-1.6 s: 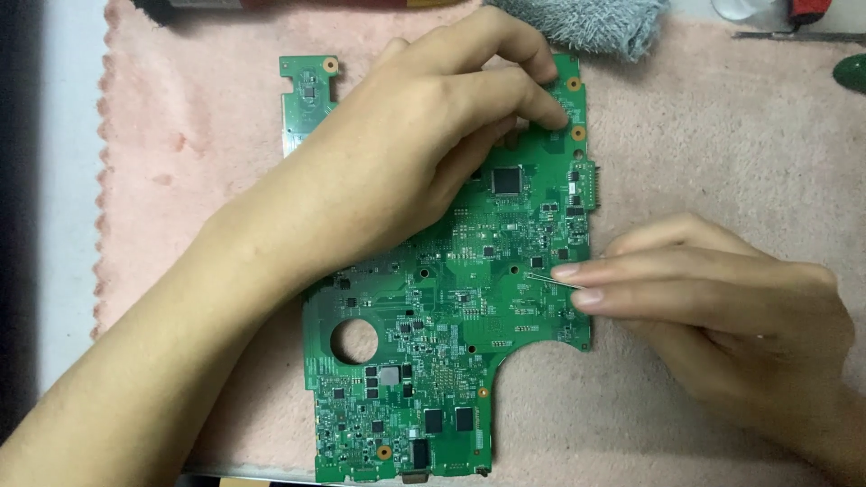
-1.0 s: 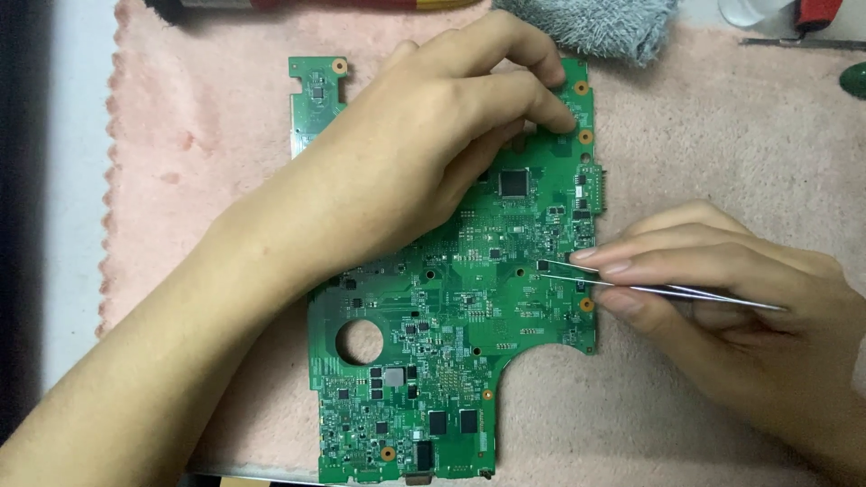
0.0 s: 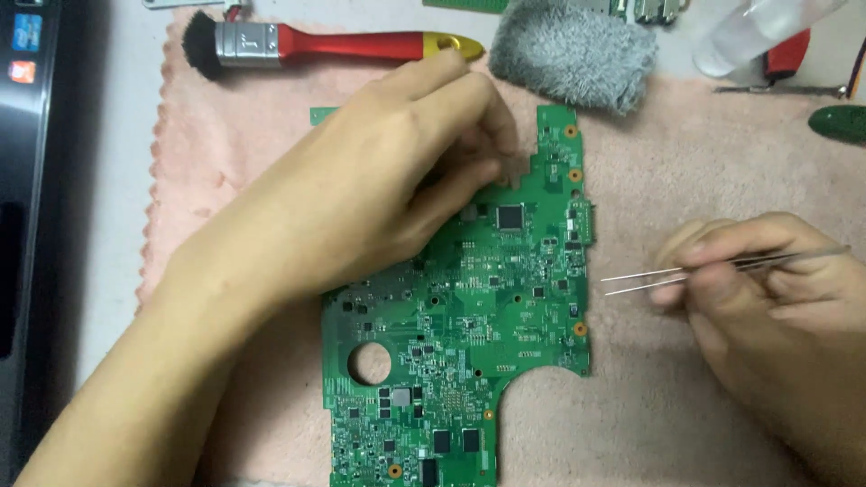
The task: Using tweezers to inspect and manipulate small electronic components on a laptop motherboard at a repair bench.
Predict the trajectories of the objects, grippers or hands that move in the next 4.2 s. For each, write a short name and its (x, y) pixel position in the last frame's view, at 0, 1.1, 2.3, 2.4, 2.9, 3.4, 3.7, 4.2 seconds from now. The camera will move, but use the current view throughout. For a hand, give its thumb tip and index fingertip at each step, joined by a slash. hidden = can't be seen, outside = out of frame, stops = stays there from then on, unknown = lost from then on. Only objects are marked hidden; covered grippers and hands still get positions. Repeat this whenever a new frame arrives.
metal tweezers: (717, 268) (697, 213) (663, 238) (676, 228) (692, 199) (680, 213) (688, 184) (666, 179)
green laptop motherboard: (453, 300) (440, 293) (434, 293) (434, 293) (436, 290) (438, 290) (441, 285) (452, 282)
left hand: (486, 162)/(496, 163) (474, 229)/(477, 172) (446, 192)/(425, 185) (445, 190)/(422, 187) (447, 187)/(427, 186) (445, 191)/(430, 181) (457, 294)/(477, 172) (461, 319)/(493, 175)
right hand: (699, 272)/(695, 262) (696, 237)/(683, 211) (620, 258)/(655, 239) (632, 250)/(673, 226) (672, 217)/(724, 195) (643, 238)/(653, 201) (635, 210)/(637, 190) (624, 207)/(626, 172)

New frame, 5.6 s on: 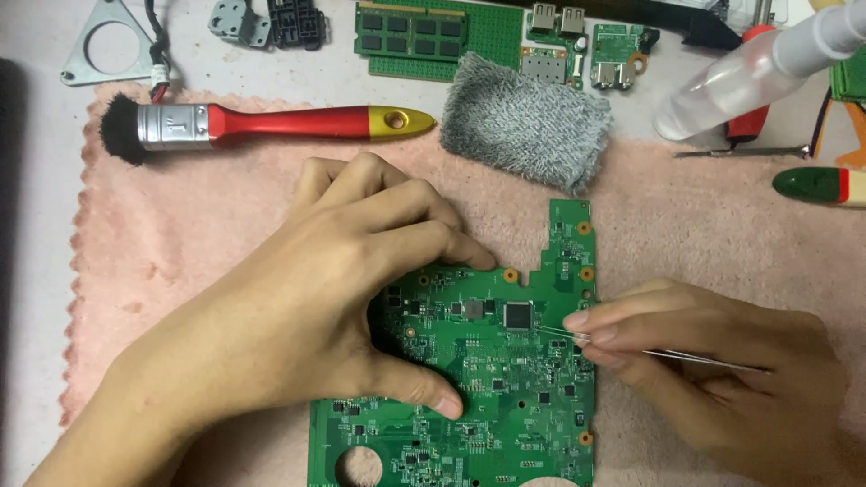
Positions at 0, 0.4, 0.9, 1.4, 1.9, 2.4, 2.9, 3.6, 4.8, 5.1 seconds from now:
metal tweezers: (656, 352) (659, 356) (660, 357) (659, 355) (657, 355) (658, 368) (652, 371) (652, 361) (652, 372) (643, 367)
right hand: (590, 352)/(591, 343) (593, 355)/(585, 344) (587, 360)/(590, 344) (589, 354)/(592, 338) (588, 357)/(589, 341) (595, 359)/(582, 346) (590, 372)/(574, 346) (584, 351)/(577, 340) (583, 355)/(574, 354) (576, 355)/(571, 351)

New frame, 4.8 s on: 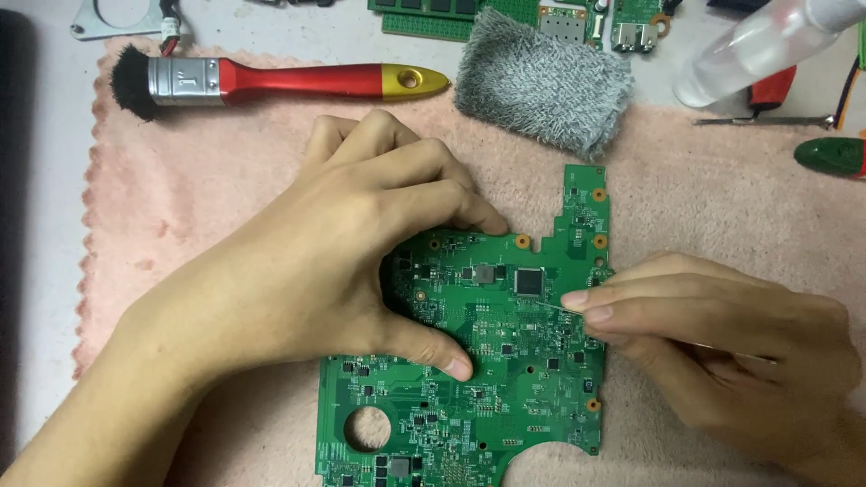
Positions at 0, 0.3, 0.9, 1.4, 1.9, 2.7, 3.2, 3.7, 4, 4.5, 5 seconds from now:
metal tweezers: (663, 337) (655, 332) (651, 341) (638, 322) (636, 324) (707, 294) (712, 300) (653, 332) (646, 390) (640, 403) (643, 385)
left hand: (472, 396)/(503, 241) (473, 395)/(501, 242) (470, 399)/(501, 242) (472, 397)/(502, 243) (470, 397)/(500, 242) (463, 393)/(499, 242) (475, 364)/(487, 244) (478, 353)/(475, 245) stops
right hand: (593, 321)/(584, 319) (586, 321)/(581, 316) (588, 329)/(573, 324) (577, 318)/(566, 307) (579, 318)/(565, 307) (656, 305)/(670, 282) (682, 314)/(665, 290) (622, 350)/(651, 331) (586, 387)/(608, 390) (562, 383)/(588, 391) (572, 373)/(600, 379)

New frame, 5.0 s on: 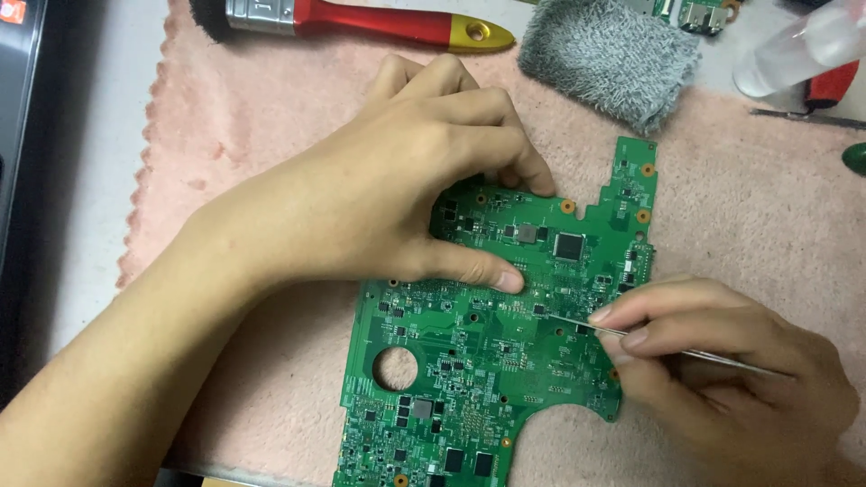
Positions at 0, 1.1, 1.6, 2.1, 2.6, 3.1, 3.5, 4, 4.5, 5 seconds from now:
metal tweezers: (677, 350) (673, 350) (674, 351) (670, 351) (674, 341) (670, 330) (677, 335) (660, 352) (654, 340) (656, 344)
left hand: (517, 301)/(534, 199) (520, 302)/(532, 199) (522, 302)/(534, 198) (521, 301)/(535, 198) (521, 303)/(537, 198) (531, 276)/(526, 196) (524, 215)/(530, 194) stops
right hand: (604, 336)/(633, 342) (607, 335)/(618, 339) (601, 334)/(616, 339) (595, 333)/(614, 339) (607, 322)/(618, 322) (607, 316)/(614, 314) (613, 312)/(628, 319) (588, 333)/(605, 336) (589, 319)/(599, 324) (592, 321)/(596, 331)

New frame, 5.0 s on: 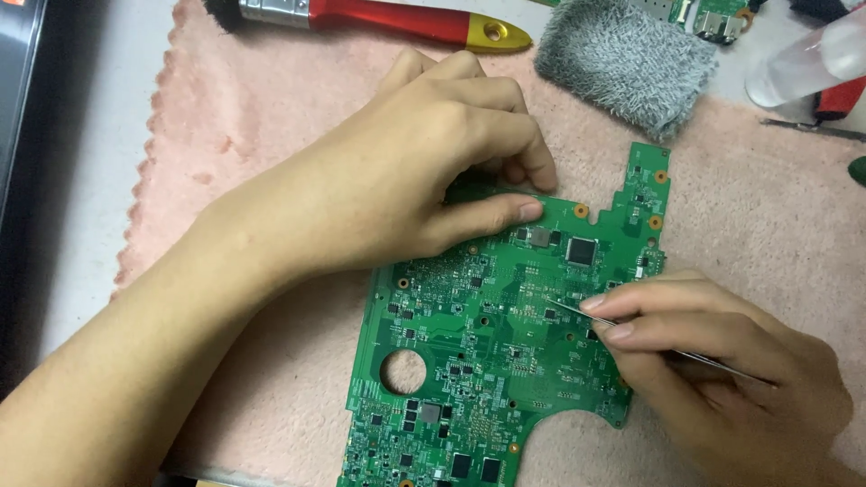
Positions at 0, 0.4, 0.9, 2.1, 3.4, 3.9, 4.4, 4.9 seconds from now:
right hand: (604, 327)/(609, 336) (609, 318)/(613, 318) (612, 315)/(618, 327) (605, 329)/(601, 325) (605, 329)/(597, 327) (602, 329)/(600, 326) (605, 326)/(594, 328) (609, 328)/(614, 326)

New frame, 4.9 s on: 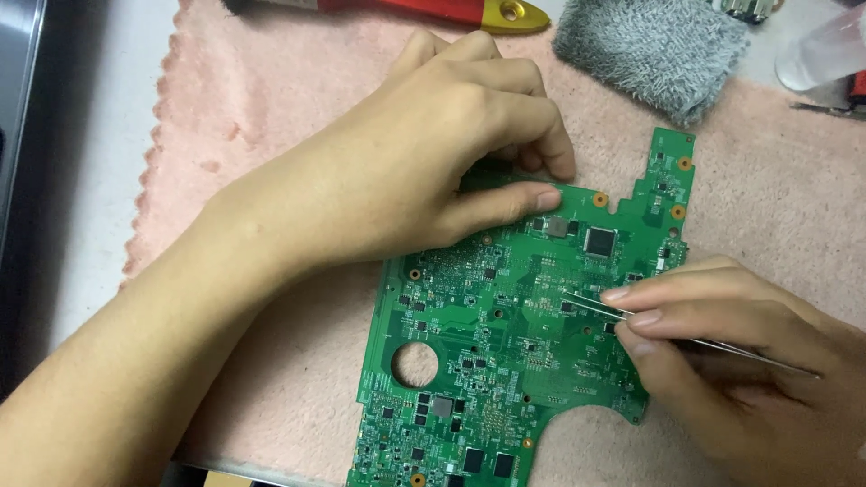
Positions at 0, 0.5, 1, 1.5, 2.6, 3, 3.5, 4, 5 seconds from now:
metal tweezers: (690, 338) (698, 319) (698, 335) (685, 333) (716, 280) (707, 283) (683, 309) (686, 325) (692, 328)
green laptop motherboard: (516, 311) (515, 310) (515, 310) (513, 311) (519, 311) (534, 310) stops
left hand: (552, 208)/(556, 186) (554, 207)/(556, 186) (555, 207)/(556, 186) (552, 208)/(556, 186) (556, 204)/(567, 185) (565, 227)/(573, 184) (557, 242)/(569, 189) stops
right hand: (627, 321)/(634, 319) (637, 323)/(706, 299) (638, 329)/(682, 308) (619, 311)/(637, 309) (648, 294)/(668, 275) (646, 298)/(673, 267) (613, 308)/(630, 294) (619, 314)/(630, 309) (609, 325)/(639, 315)

